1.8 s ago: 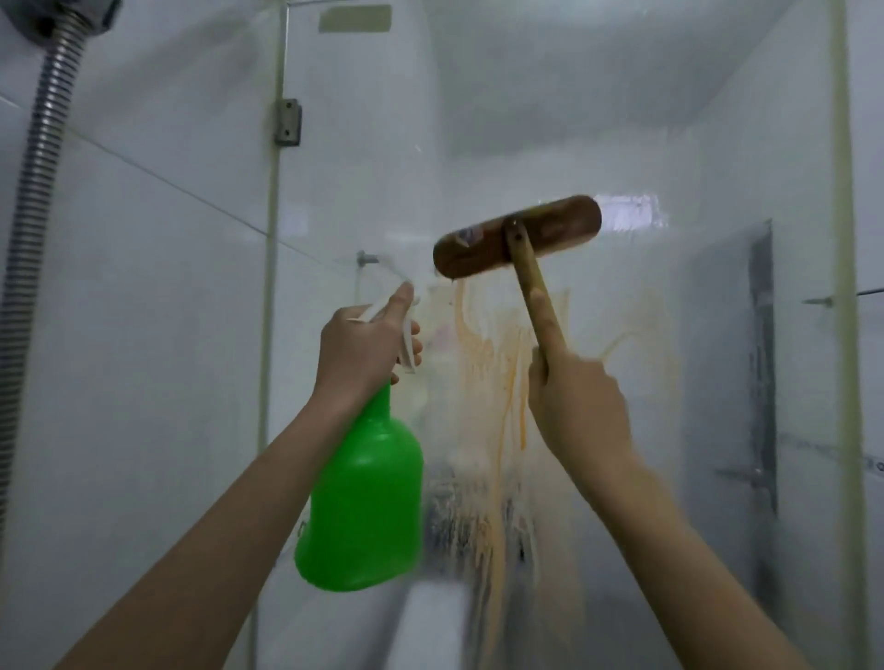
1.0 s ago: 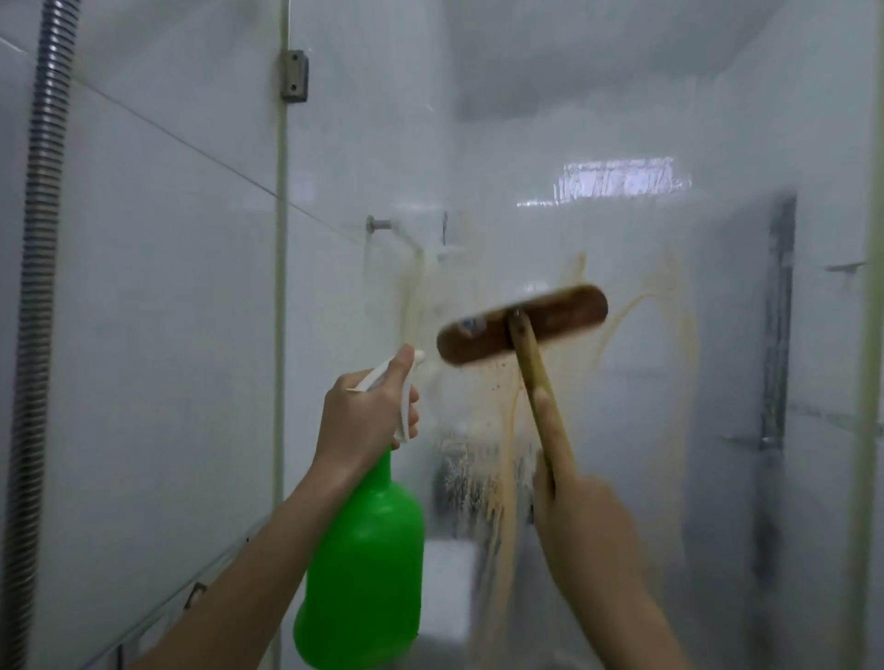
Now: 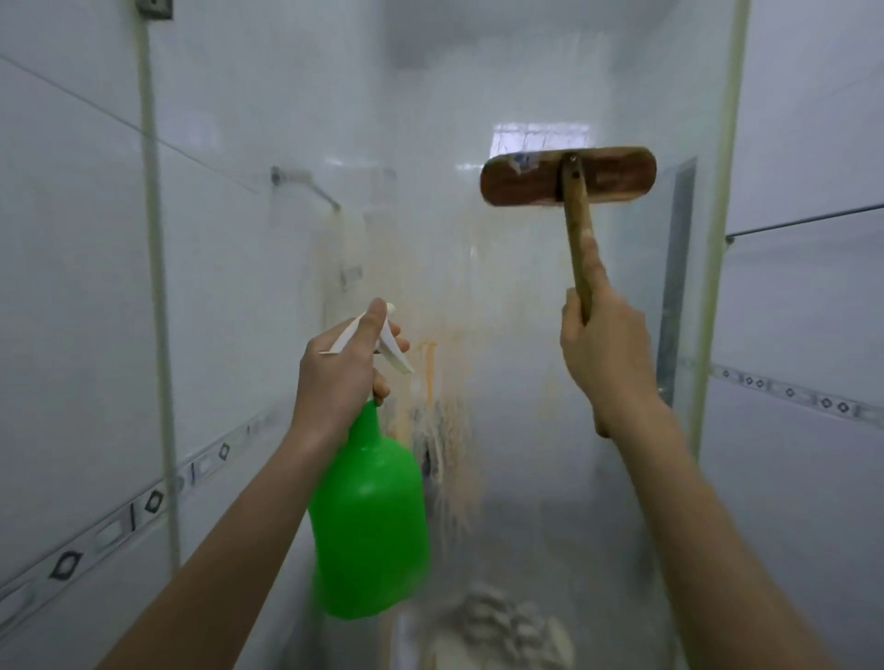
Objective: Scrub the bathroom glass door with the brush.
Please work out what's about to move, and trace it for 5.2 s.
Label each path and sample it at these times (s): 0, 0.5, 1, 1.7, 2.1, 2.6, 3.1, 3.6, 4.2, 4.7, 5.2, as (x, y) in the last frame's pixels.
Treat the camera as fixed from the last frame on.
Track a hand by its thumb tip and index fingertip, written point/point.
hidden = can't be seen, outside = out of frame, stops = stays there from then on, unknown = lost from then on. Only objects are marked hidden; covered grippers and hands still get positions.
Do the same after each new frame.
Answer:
green spray bottle: (367, 504) (374, 521) (331, 600) outside (259, 599) (176, 591) (127, 611) (159, 618) outside outside outside
wooden scrub brush: (577, 214) (580, 243) (471, 344) (458, 322) (388, 288) (347, 363) (297, 349) (396, 386) (464, 351) (423, 416) (373, 487)
left hand: (375, 296)/(399, 321) (383, 326)/(405, 348) (347, 416)/(369, 447) (357, 464)/(378, 507) (232, 407)/(269, 439) (157, 381)/(194, 398) (96, 387)/(148, 406) (163, 392)/(209, 405) (291, 473)/(325, 492) (287, 556)/(315, 550) (216, 584)/(256, 576)
right hand: (571, 290)/(595, 220) (562, 331)/(591, 267) (471, 438)/(491, 370) (462, 418)/(481, 353) (402, 379)/(411, 313) (368, 470)/(368, 398) (329, 447)/(317, 373) (397, 476)/(405, 409) (462, 448)/(483, 388) (436, 522)/(448, 465) (418, 598)/(404, 531)

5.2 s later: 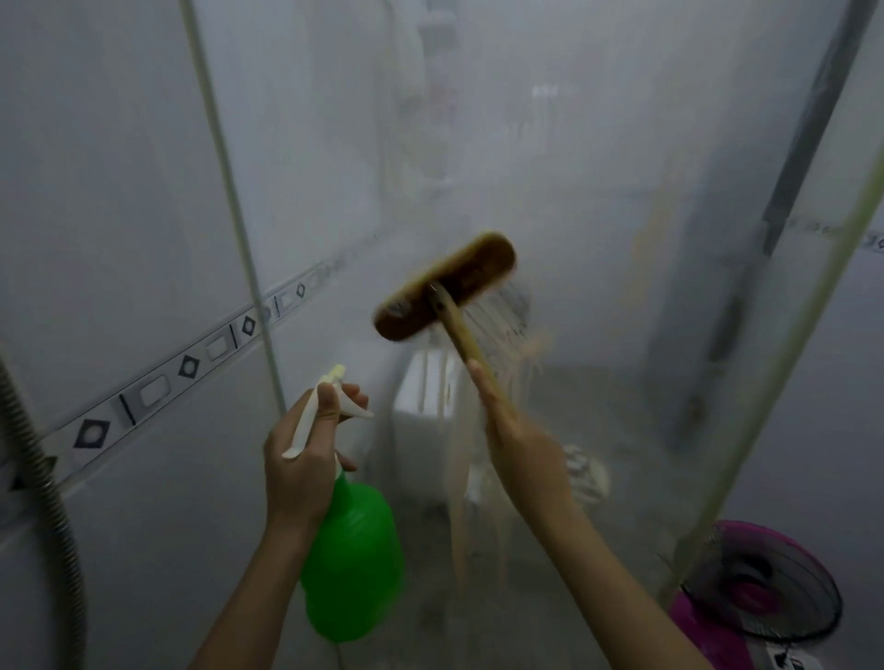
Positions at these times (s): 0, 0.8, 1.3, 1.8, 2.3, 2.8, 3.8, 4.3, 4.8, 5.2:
green spray bottle: (352, 546) (390, 537) (486, 532) (512, 495) (532, 508) (525, 563) (472, 621) (425, 632) (379, 600) (342, 633)
wooden scrub brush: (453, 321) (563, 240) (703, 235) (768, 154) (735, 247) (745, 326) (603, 459) (566, 537) (480, 511) (457, 495)
left hand: (321, 385)/(353, 384) (384, 381)/(412, 393) (520, 368)/(522, 414) (509, 346)/(537, 347) (528, 361)/(551, 355) (500, 404)/(525, 399) (447, 483)/(471, 499) (420, 550)/(435, 561) (358, 533)/(381, 519) (311, 561)/(335, 551)
right hand: (495, 419)/(485, 361) (564, 350)/(589, 297) (679, 347)/(723, 288) (725, 280)/(781, 211) (700, 363)/(748, 306) (713, 428)/(753, 376) (606, 539)/(618, 492) (574, 573)/(583, 542) (494, 531)/(492, 509) (476, 521)/(473, 492)

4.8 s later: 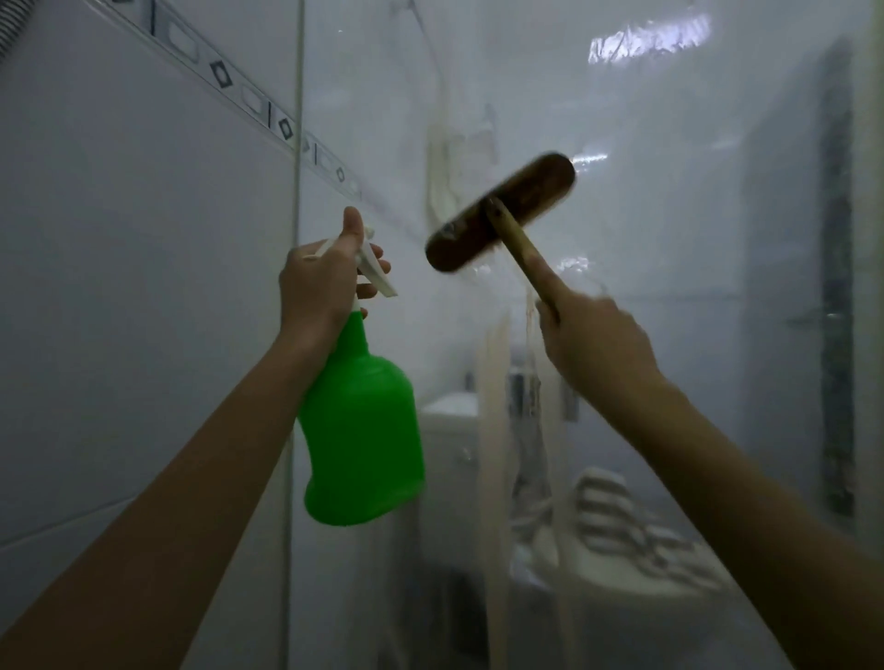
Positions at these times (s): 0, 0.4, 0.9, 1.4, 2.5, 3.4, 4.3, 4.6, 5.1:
green spray bottle: (360, 419) (293, 443) (285, 527) (328, 576) (437, 662) outside outside outside outside
wooden scrub brush: (514, 240) (483, 226) (484, 311) (528, 304) (695, 436) (593, 562) (587, 611) (455, 481) (453, 537)
left hand: (348, 200)/(381, 250) (279, 215)/(314, 253) (290, 296)/(329, 333) (334, 347)/(368, 373) (438, 410)/(475, 429) (367, 461)/(403, 488) (343, 484)/(368, 530) (301, 505)/(335, 522) (287, 528)/(325, 537)
right hand: (538, 298)/(530, 236) (511, 279)/(504, 231) (502, 381)/(505, 319) (543, 386)/(550, 338) (712, 550)/(724, 470) outside/(629, 601) outside/(620, 658) (487, 580)/(483, 515) outside/(489, 584)

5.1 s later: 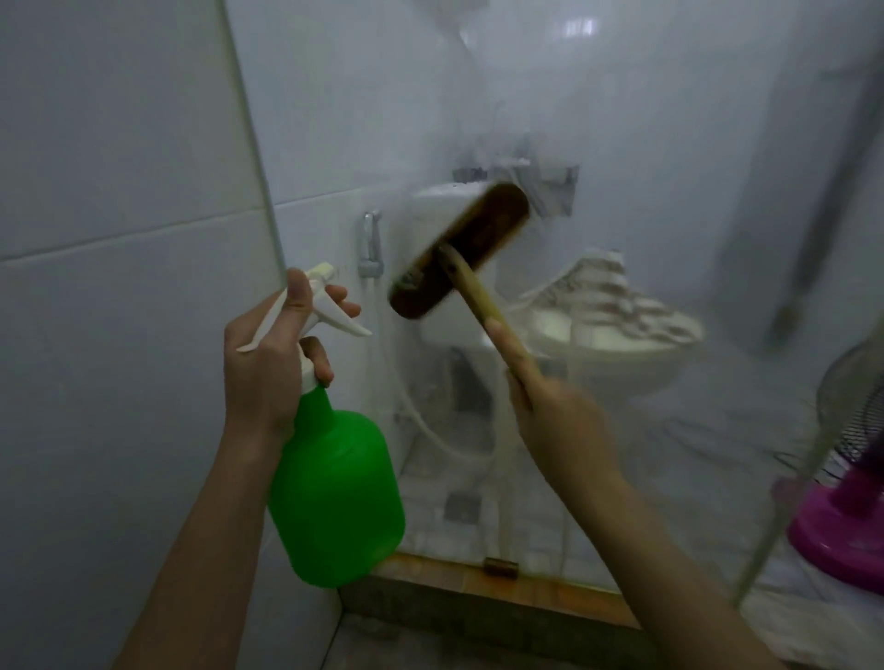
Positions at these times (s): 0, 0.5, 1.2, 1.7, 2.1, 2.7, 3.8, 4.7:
green spray bottle: (333, 472) (342, 502) (381, 551) (379, 557) (380, 544) (403, 559) (469, 653) (408, 630)
wooden scrub brush: (470, 286) (572, 312) (544, 352) (468, 328) (486, 354) (551, 408) (625, 429) (560, 465)
left hand: (287, 266)/(333, 282) (307, 308)/(347, 316) (362, 357)/(400, 369) (351, 381)/(389, 390) (362, 372)/(398, 386) (392, 391)/(428, 401) (480, 491)/(491, 530) (395, 466)/(417, 474)
right hand: (520, 394)/(511, 323) (592, 419)/(602, 356) (568, 448)/(575, 394) (510, 421)/(506, 367) (532, 453)/(530, 398) (572, 501)/(579, 454) (652, 514)/(662, 468) (593, 543)/(594, 500)

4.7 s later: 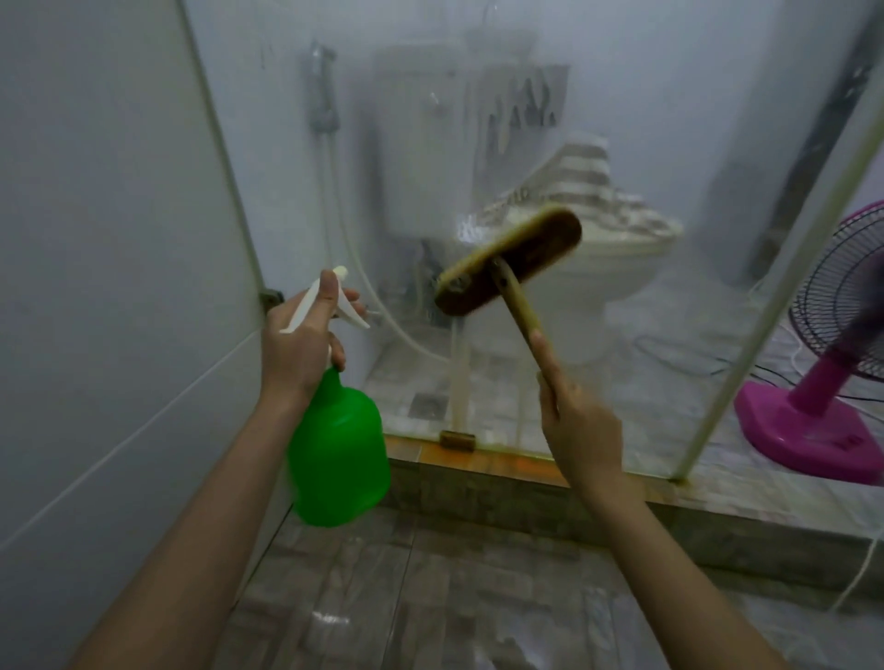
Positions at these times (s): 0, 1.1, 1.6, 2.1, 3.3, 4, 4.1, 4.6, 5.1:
green spray bottle: (336, 439) (363, 464) (418, 473) (432, 488) (369, 573) (348, 581) (343, 579) (320, 603) (323, 640)
wooden scrub brush: (514, 294) (591, 364) (650, 388) (614, 390) (501, 449) (400, 321) (405, 325) (381, 388) (363, 403)
left hand: (325, 269)/(350, 282) (366, 301)/(395, 327) (426, 324)/(452, 340) (444, 346)/(464, 366) (353, 424)/(383, 438) (327, 444)/(358, 451) (318, 443)/(347, 446) (287, 461)/(319, 466) (303, 485)/(329, 489)
right hand: (544, 378)/(547, 326) (586, 444)/(603, 399) (632, 463)/(657, 423) (611, 467)/(631, 424) (530, 527)/(523, 470) (433, 392)/(427, 348) (441, 399)/(436, 354) (443, 447)/(408, 404) (426, 454)/(383, 414)

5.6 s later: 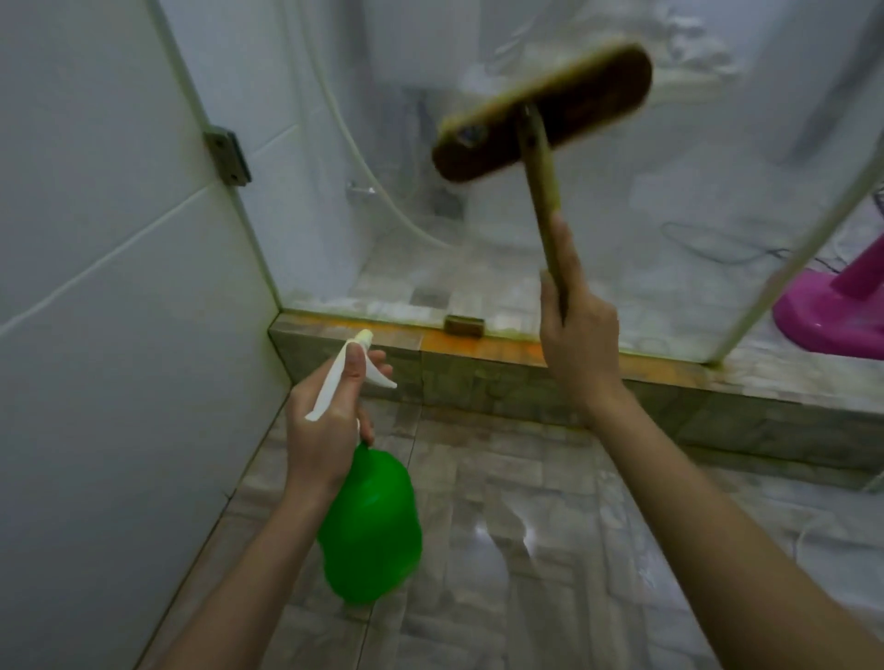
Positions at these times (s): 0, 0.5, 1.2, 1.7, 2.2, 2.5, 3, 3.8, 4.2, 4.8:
green spray bottle: (370, 511) (436, 509) (473, 526) (474, 521) (527, 515) (561, 516) (505, 501) (407, 504) (410, 514) (420, 514)
wooden scrub brush: (539, 160) (623, 234) (668, 373) (653, 397) (695, 383) (696, 383) (670, 387) (525, 365) (531, 367) (621, 381)
left hand: (347, 344)/(383, 351) (437, 350)/(466, 371) (490, 375)/(510, 393) (503, 367)/(509, 416) (578, 370)/(580, 411) (617, 375)/(616, 418) (530, 357)/(538, 400) (406, 353)/(421, 375) (408, 368)/(428, 385) (407, 367)/(432, 386)
right hand: (545, 282)/(566, 224) (613, 338)/(642, 286) (653, 440)/(682, 400) (642, 453)/(667, 413) (681, 438)/(712, 398) (682, 436)/(710, 397) (657, 436)/(686, 398) (511, 392)/(530, 348) (521, 396)/(534, 352) (614, 403)/(628, 357)

